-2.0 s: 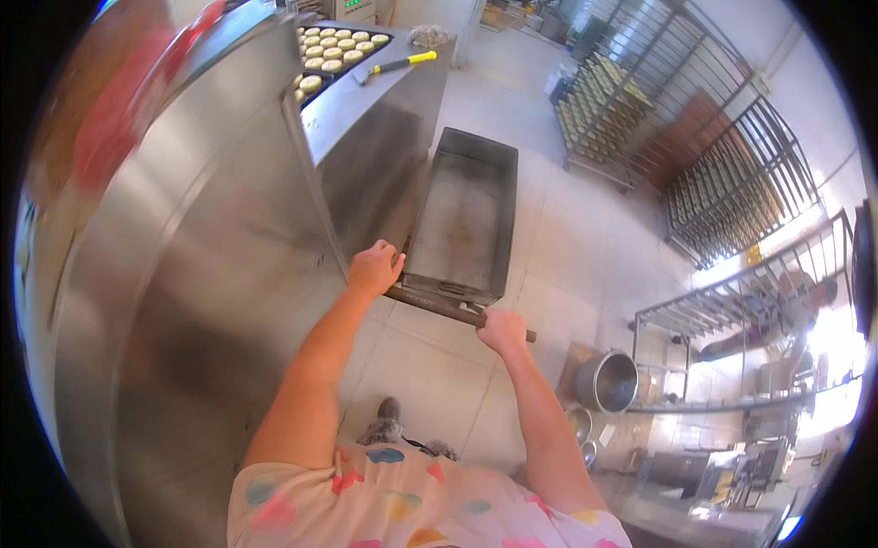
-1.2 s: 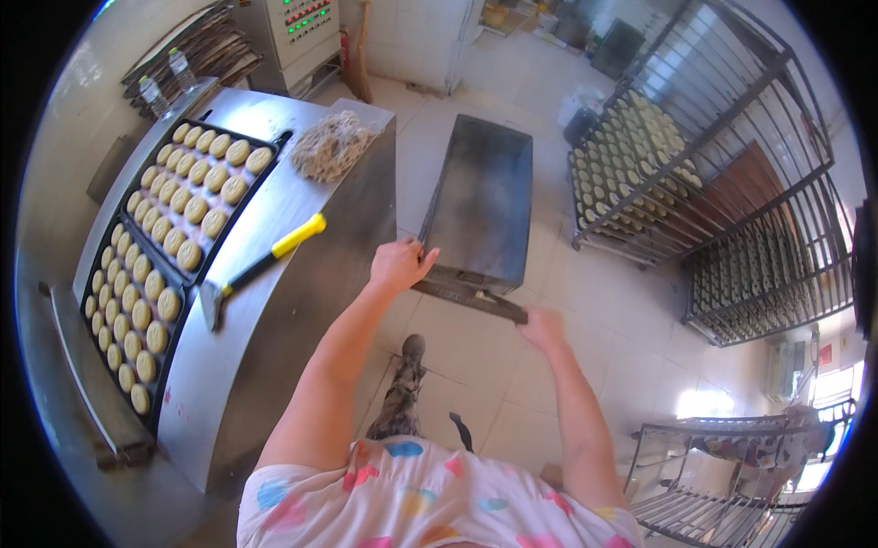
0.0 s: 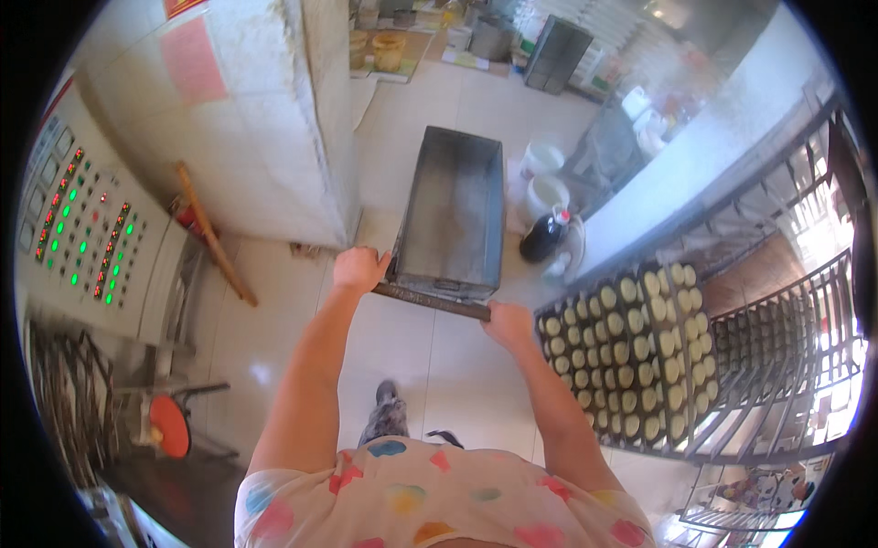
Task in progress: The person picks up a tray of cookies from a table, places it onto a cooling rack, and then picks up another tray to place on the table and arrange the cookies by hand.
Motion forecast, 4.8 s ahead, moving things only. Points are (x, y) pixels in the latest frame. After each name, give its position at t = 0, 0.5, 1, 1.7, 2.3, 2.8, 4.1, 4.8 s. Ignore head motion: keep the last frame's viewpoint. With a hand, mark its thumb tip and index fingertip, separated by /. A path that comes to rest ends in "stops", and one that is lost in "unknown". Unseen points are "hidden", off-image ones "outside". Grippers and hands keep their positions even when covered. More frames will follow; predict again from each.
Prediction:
metal tub cart: (450, 215) (465, 71) (480, 34) (526, 39) (530, 42) (517, 38) (519, 15) (536, 60)
left hand: (386, 254)/(369, 266) (391, 114)/(383, 119) (458, 78)/(431, 76) (469, 43)/(469, 47) (467, 24)/(464, 27) (439, 19)/(434, 21) (466, 27)/(463, 29) (485, 39)/(484, 42)
right hand: (484, 320)/(490, 312) (457, 161)/(466, 160) (469, 97)/(482, 85) (536, 135)/(536, 137) (490, 108)/(491, 113) (485, 107)/(486, 111) (487, 101)/(488, 106) (461, 123)/(461, 131)

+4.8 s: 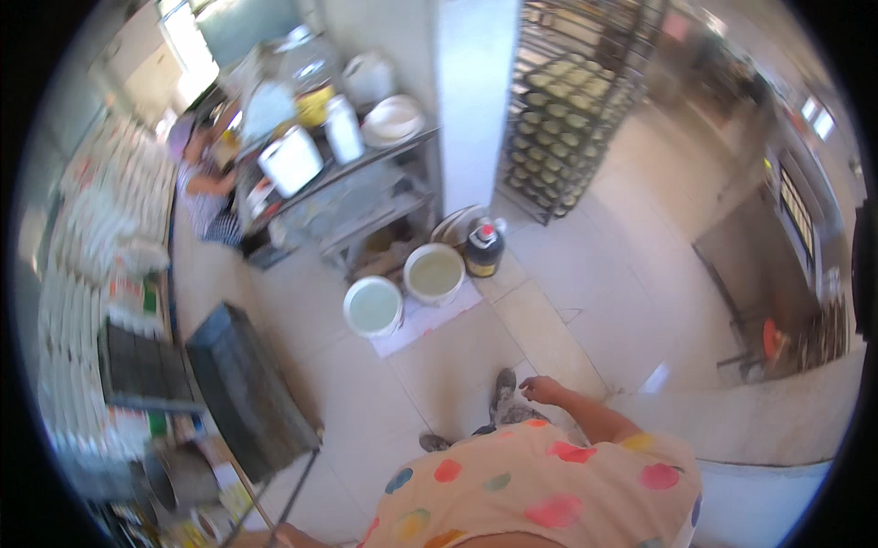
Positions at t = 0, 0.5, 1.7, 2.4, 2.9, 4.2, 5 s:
metal tub cart: (250, 390) (294, 305) hidden hidden hidden hidden hidden
black baking tray of cookies: hidden hidden outside outside outside (768, 99) (766, 94)
round patterned cookie: hidden hidden hidden hidden hidden (750, 118) (780, 144)
round patterned cookie: hidden hidden hidden hidden hidden (783, 110) (795, 146)
left hand: (263, 497)/(267, 495) (481, 276)/(480, 273) (681, 30)/(678, 25) outside outside (730, 61)/(721, 61) (716, 64)/(723, 77)
right hand: (524, 392)/(523, 386) (609, 345)/(607, 346) (706, 136)/(700, 135) outside outside (770, 143)/(765, 140) (798, 172)/(795, 175)

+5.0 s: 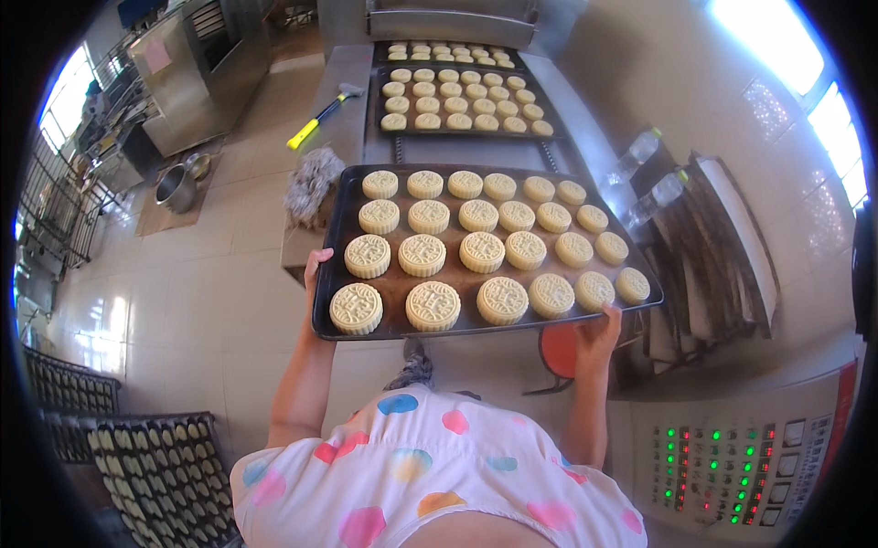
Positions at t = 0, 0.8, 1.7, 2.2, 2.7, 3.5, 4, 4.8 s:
black baking tray of cookies: (480, 251) (488, 256) (490, 239) (486, 222) stops
round patterned cookie: (551, 295) (527, 318) (524, 289) (526, 277) stops
round patterned cookie: (594, 290) (572, 305) (569, 274) (570, 265) (565, 269) stops
left hand: (330, 251)/(363, 239) (353, 247)/(355, 258) (355, 232)/(346, 236) (333, 288)/(318, 272) (302, 272)/(303, 274) (304, 274)/(302, 278) stops
right hand: (609, 307)/(602, 298) (573, 327)/(569, 325) (566, 306)/(554, 300) (541, 291)/(545, 263) (560, 288)/(564, 254) (533, 287)/(531, 251) (521, 284)/(522, 253) (546, 241)/(548, 212)

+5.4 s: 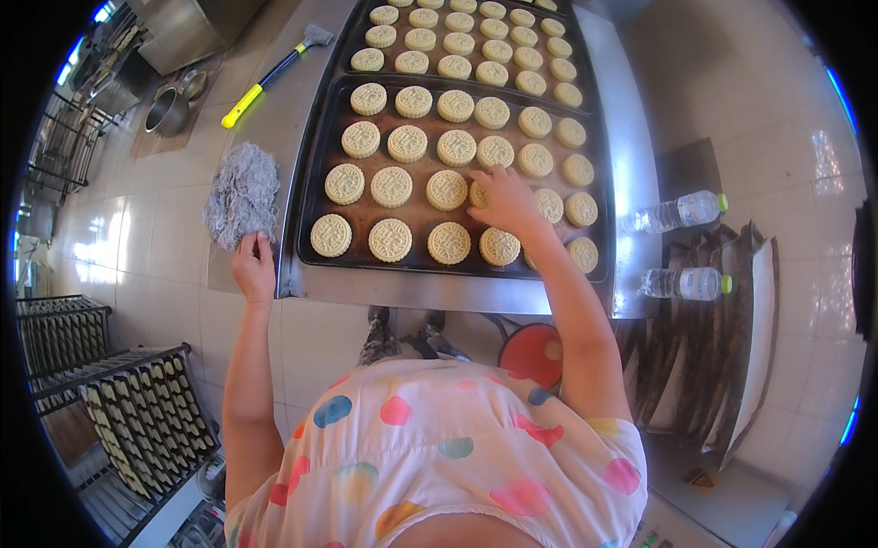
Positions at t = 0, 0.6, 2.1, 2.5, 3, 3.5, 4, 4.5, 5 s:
left hand: (261, 236)/(261, 241) (259, 243)/(260, 247) (255, 257)/(256, 262) (255, 258)/(256, 263) (255, 261)/(256, 268) (257, 267)/(258, 272) (255, 266)/(255, 271) (257, 257)/(255, 262) (267, 250)/(264, 254)
right hand: (475, 210)/(479, 175) (527, 177)/(542, 153) (506, 153)/(519, 126) (541, 179)/(544, 147) (514, 128)/(523, 97) (490, 119)/(492, 91) (510, 99)/(521, 73) (544, 192)/(548, 178) (394, 179)/(393, 171)

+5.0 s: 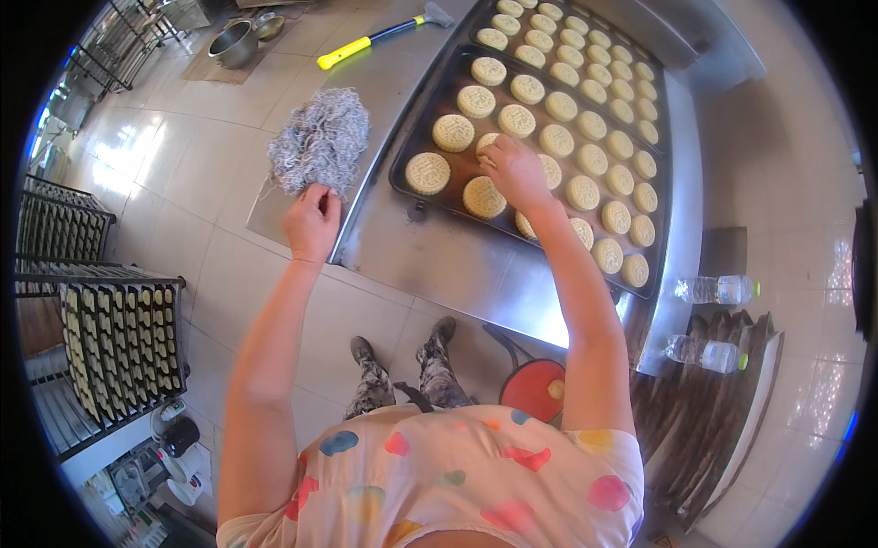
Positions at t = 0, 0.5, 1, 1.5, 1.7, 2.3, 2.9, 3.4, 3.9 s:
left hand: (333, 193)/(327, 196) (330, 194)/(327, 200) (331, 195)/(327, 200) (334, 196)/(330, 196) (371, 217)/(362, 197) (225, 305)/(222, 295) (140, 429)/(141, 427) (109, 419)/(109, 415) (109, 419)/(111, 418)
right hand: (486, 165)/(486, 157) (479, 152)/(483, 150) (572, 190)/(577, 193) (494, 431)/(497, 435) (474, 399)/(478, 400) (394, 328)/(398, 318) (140, 317)/(144, 312) (86, 312)/(88, 310) (89, 308)/(91, 306)

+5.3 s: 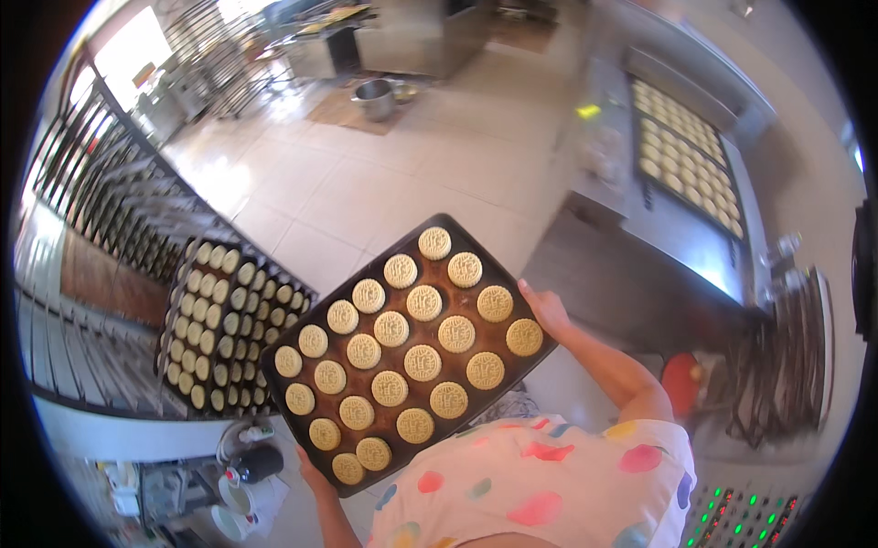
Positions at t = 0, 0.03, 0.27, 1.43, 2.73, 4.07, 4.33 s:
black baking tray of cookies: (405, 353) (413, 350) (464, 308) (635, 278) (607, 271) (611, 290) (613, 287)
round patterned cookie: (362, 348) (370, 345) (428, 295) (622, 261) stops
left hand: (303, 447)/(319, 435) (300, 438)/(316, 426) (312, 370)/(328, 360) (485, 252)/(486, 275) (490, 257)/(496, 270) (486, 251)/(486, 256) (489, 251)/(493, 258)
right hand: (527, 280)/(536, 310) (539, 283)/(545, 312) (624, 309)/(611, 336) (726, 365)/(709, 386) (619, 228)/(633, 203) (603, 267)/(624, 239) (607, 268)/(621, 245)

